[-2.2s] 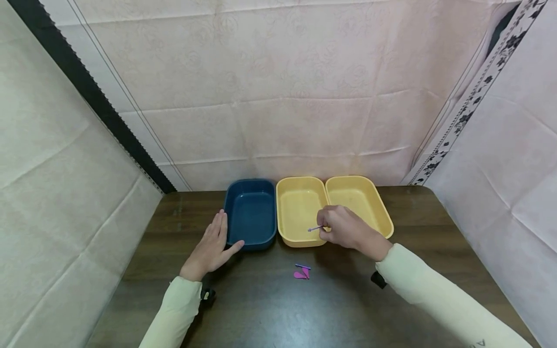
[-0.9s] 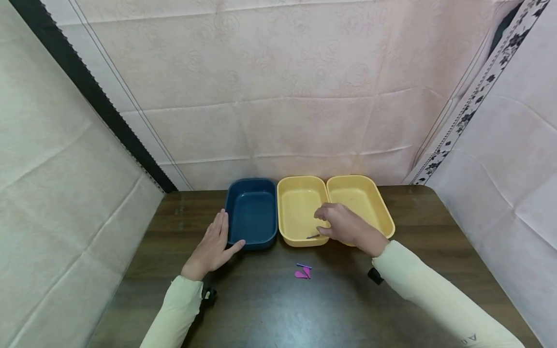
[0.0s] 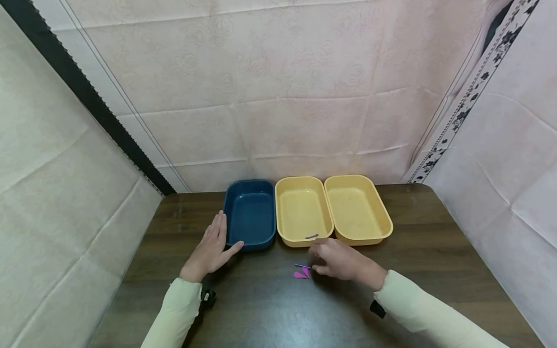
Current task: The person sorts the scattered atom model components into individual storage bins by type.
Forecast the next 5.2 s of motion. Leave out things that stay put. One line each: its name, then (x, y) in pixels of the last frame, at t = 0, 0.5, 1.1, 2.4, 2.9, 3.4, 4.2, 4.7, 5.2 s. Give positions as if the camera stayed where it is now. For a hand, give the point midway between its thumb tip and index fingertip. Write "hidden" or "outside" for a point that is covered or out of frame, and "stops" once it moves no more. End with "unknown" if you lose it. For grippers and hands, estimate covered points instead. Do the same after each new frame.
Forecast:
thin blue connector rod: (303, 266) (303, 266) (303, 267) (308, 231) (307, 221) (303, 231) stops
right hand: (310, 264) (307, 270) (306, 268) (313, 232) (312, 221) (309, 216) (312, 231) (309, 253) (303, 274)

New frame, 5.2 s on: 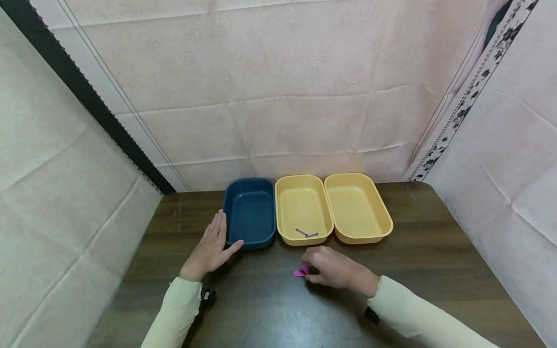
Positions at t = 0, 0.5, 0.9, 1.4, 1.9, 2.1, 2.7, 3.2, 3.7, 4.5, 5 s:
pink teardrop-shaped model piece: (298, 274) (298, 274) (298, 276) (300, 269) (315, 253) (324, 243) (348, 221) (354, 213) (349, 218) stops
right hand: (303, 273) (300, 278) (297, 278) (300, 271) (316, 255) (325, 246) (349, 224) (355, 215) (354, 207) (340, 223) (323, 245)

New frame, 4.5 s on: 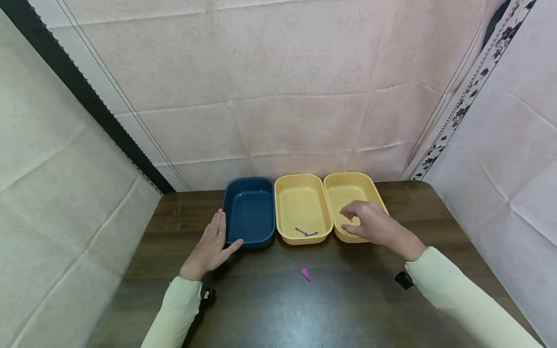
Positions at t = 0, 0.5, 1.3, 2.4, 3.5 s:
right hand: (340, 222) (323, 244) (307, 274) (311, 268) unknown

